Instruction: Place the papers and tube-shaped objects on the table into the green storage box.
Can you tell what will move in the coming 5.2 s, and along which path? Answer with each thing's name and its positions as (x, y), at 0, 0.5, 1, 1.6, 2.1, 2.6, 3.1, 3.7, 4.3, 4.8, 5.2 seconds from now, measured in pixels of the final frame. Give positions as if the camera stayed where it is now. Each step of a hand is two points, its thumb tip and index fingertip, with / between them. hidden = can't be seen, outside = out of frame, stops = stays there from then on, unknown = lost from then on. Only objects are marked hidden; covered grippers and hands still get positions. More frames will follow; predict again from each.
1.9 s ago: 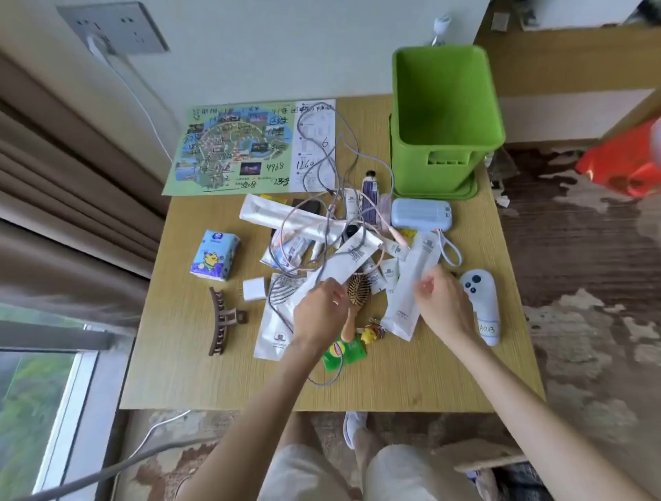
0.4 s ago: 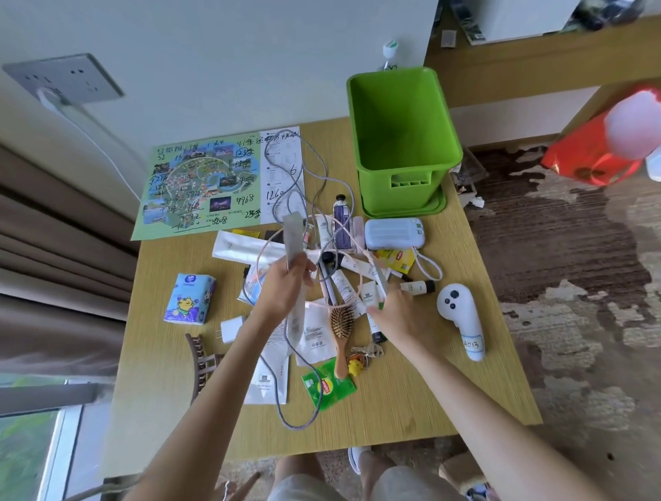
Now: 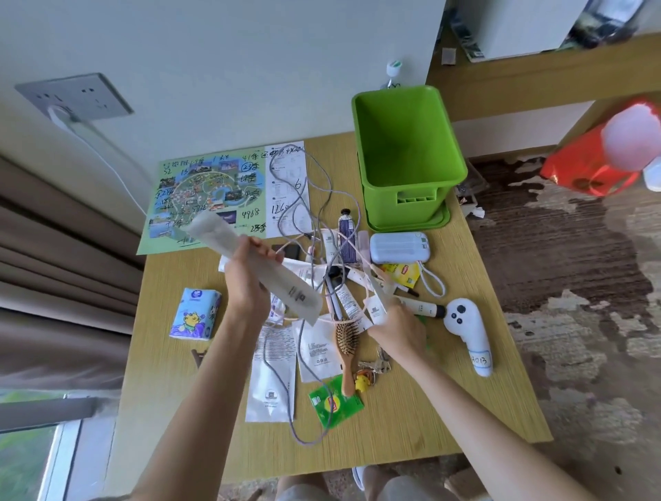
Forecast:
long white paper packet: (256, 267) (249, 274) (244, 265) (212, 263) (157, 257) (258, 135) (291, 130) (336, 124) (392, 174) (394, 175) (384, 165)
wide long white paper packet: (294, 271) (294, 271) (269, 259) (240, 254) (194, 236) (274, 132) (321, 93) (367, 87) (411, 149) (412, 157) (404, 163)
bunch of white packet and tubes: (378, 302) (393, 281) (383, 284) (375, 274) (356, 201) (400, 96) (397, 131) (386, 163) stops
left hand: (255, 234)/(258, 244) (265, 268)/(268, 254) (258, 257)/(266, 248) (237, 247)/(242, 246) (182, 234)/(188, 226) (259, 139)/(257, 150) (307, 111)/(308, 119) (353, 89)/(350, 97) (388, 134)/(391, 135) (399, 133)/(394, 121) (369, 137)/(379, 136)
right hand: (373, 326)/(385, 313) (396, 305)/(400, 294) (398, 306)/(402, 291) (383, 303)/(392, 297) (340, 229)/(376, 220) (364, 114)/(385, 119) (373, 151)/(393, 149) (418, 119)/(422, 102) (442, 148)/(455, 110) (442, 148)/(453, 113) (441, 149)/(450, 119)

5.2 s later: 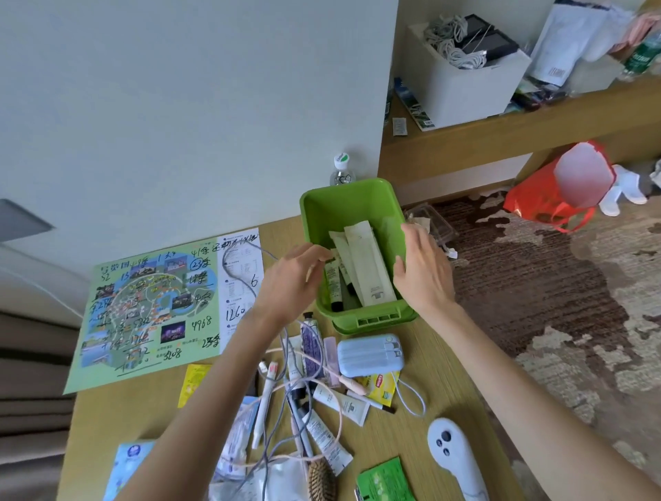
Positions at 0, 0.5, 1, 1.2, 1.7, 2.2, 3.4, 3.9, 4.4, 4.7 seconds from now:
small white tube with black cap: (343, 403) (343, 403) (328, 401) (344, 400) (352, 395) (348, 392) outside (279, 485) (240, 488) (237, 461)
small white tube with printed text: (326, 441) (326, 441) (326, 441) (339, 440) (338, 424) hidden hidden outside outside outside
small white paper sachet: (284, 483) (284, 483) (284, 483) (284, 483) (284, 483) (284, 483) (284, 483) outside (234, 492) (239, 460)
left hand: (318, 260)/(330, 255) (282, 415)/(286, 405) (314, 450)/(321, 428) (311, 439)/(320, 421) (315, 440)/(320, 427) (302, 449)/(310, 438) outside outside outside outside
right hand: (401, 257)/(406, 225) (346, 406)/(337, 400) (334, 404)/(327, 370) (354, 408)/(348, 389) (334, 416)/(345, 424) (340, 416)/(343, 423) outside/(296, 477) outside outside/(241, 498) (228, 473)/(239, 459)

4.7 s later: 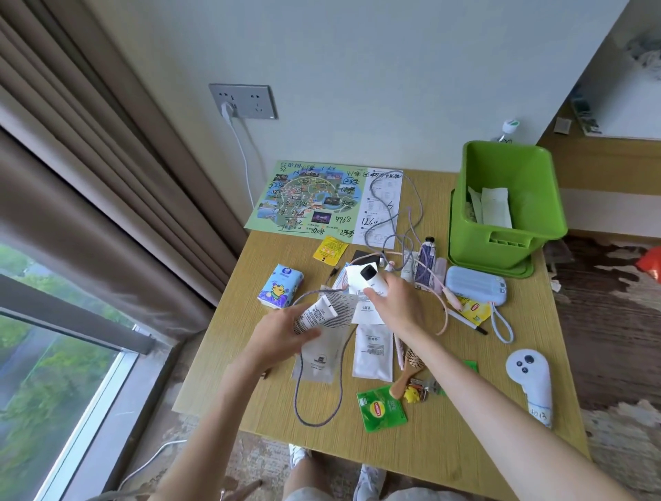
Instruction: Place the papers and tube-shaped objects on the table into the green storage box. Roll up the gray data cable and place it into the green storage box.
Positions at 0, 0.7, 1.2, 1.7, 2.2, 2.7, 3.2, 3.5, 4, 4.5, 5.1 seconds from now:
small white tube with black cap: (376, 281) (396, 280) (490, 201) (536, 177) (495, 218) (502, 219) (508, 219) stops
small white tube with printed text: (318, 314) (300, 283) (368, 191) (433, 138) (453, 143) (500, 177) hidden hidden hidden hidden hidden
white packet with gray pattern: (324, 339) (336, 306) (409, 213) (459, 166) (473, 173) (489, 213) (483, 212) stops
small white paper sachet: (365, 294) (376, 294) (459, 214) (511, 190) (475, 222) hidden hidden hidden hidden hidden hidden
gray data cable: (390, 238) (390, 238) (390, 238) (390, 238) (390, 238) (390, 238) (390, 238) (390, 238) (383, 248) (389, 242) (420, 101)
left hand: (319, 329)/(321, 316) (321, 300)/(322, 299) (393, 209)/(388, 208) (446, 153)/(442, 151) (463, 156)/(461, 153) (489, 189)/(483, 186) (483, 167)/(485, 163) (425, 228)/(403, 222) (392, 248)/(378, 242) (391, 229)/(383, 244) (405, 70)/(388, 99)
right hand: (366, 287)/(374, 285) (380, 288)/(385, 286) (468, 211)/(479, 226) (522, 187)/(529, 191) (507, 214)/(518, 203) (547, 205)/(562, 176) (546, 205)/(563, 177) (538, 194)/(546, 174) (420, 256)/(424, 259) (410, 259)/(414, 263) (460, 82)/(461, 91)

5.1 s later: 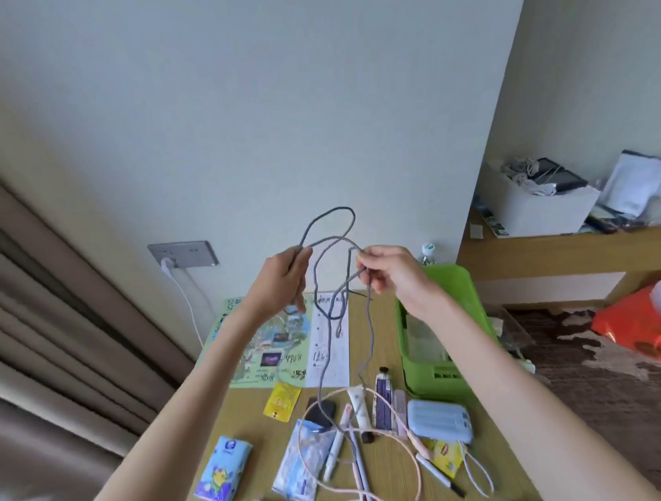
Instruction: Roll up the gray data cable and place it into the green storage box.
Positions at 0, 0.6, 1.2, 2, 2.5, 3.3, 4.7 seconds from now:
gray data cable: (336, 258) (315, 192) (302, 206) (293, 125) (233, 151) (159, 202) (189, 175)
left hand: (309, 250)/(299, 275) (239, 189)/(255, 212) (251, 213)/(260, 224) (193, 88)/(213, 111) (139, 84)/(185, 93) (70, 151)/(57, 175) (118, 139)/(163, 149)
right hand: (357, 260)/(358, 271) (360, 166)/(351, 150) (308, 120)/(308, 130) (296, 145)/(288, 170) (223, 176)/(245, 209) (134, 167)/(138, 171) (163, 158)/(170, 191)

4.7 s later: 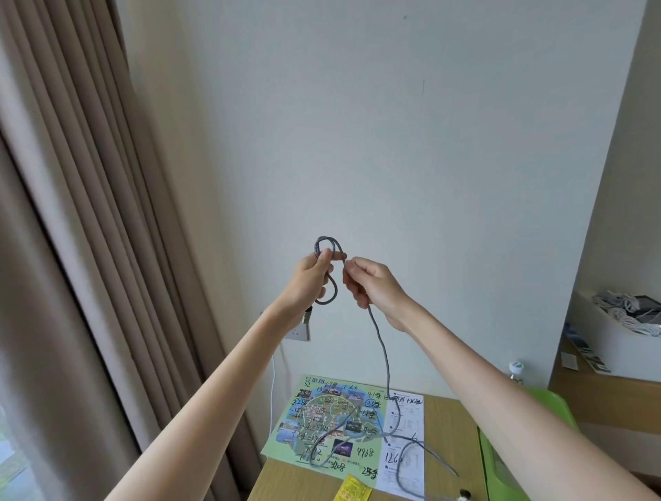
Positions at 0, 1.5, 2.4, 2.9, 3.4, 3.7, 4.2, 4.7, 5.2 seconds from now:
gray data cable: (328, 269) (324, 299) (329, 271) (309, 275) (298, 282) (323, 301) (328, 303) (316, 278) (315, 280)
left hand: (328, 249)/(347, 257) (344, 283)/(331, 305) (328, 255)/(349, 261) (304, 249)/(314, 263) (301, 259)/(298, 279) (331, 274)/(325, 301) (338, 289)/(335, 306) (315, 259)/(331, 263) (319, 258)/(325, 272)
right hand: (347, 262)/(348, 282) (335, 264)/(336, 270) (337, 270)/(347, 300) (335, 288)/(350, 312) (352, 285)/(349, 296) (346, 272)/(344, 284) (344, 267)/(347, 274) (338, 282)/(339, 307) (329, 286)/(334, 315)

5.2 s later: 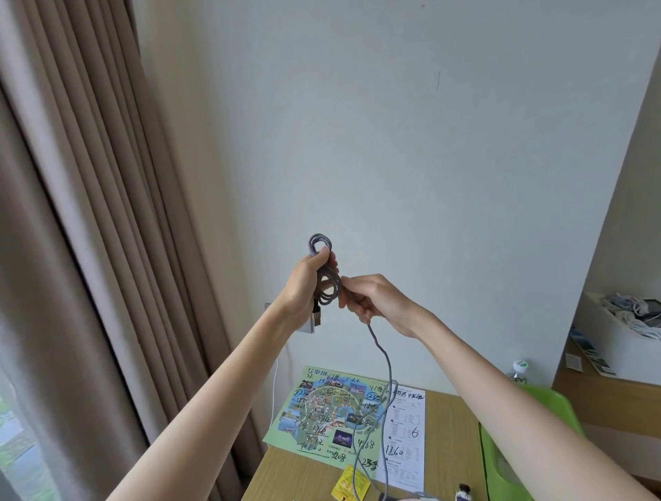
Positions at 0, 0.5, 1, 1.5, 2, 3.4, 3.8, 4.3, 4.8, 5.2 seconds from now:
gray data cable: (324, 271) (293, 263) (331, 299) (339, 296) (338, 276) (339, 305) (355, 313) (308, 294) (299, 280) (293, 280)
left hand: (329, 249)/(335, 263) (292, 236)/(295, 255) (346, 269)/(341, 292) (352, 279)/(353, 296) (339, 256)/(356, 261) (348, 286)/(346, 300) (370, 298)/(366, 314) (315, 280)/(319, 288) (299, 264)/(308, 272) (291, 263)/(300, 273)
right hand: (339, 278)/(343, 307) (355, 278)/(370, 298) (355, 256)/(364, 273) (367, 252)/(374, 277) (350, 267)/(358, 299) (374, 279)/(379, 288) (373, 268)/(381, 285) (407, 246)/(402, 262) (360, 292)/(358, 286) (358, 280)/(351, 296)

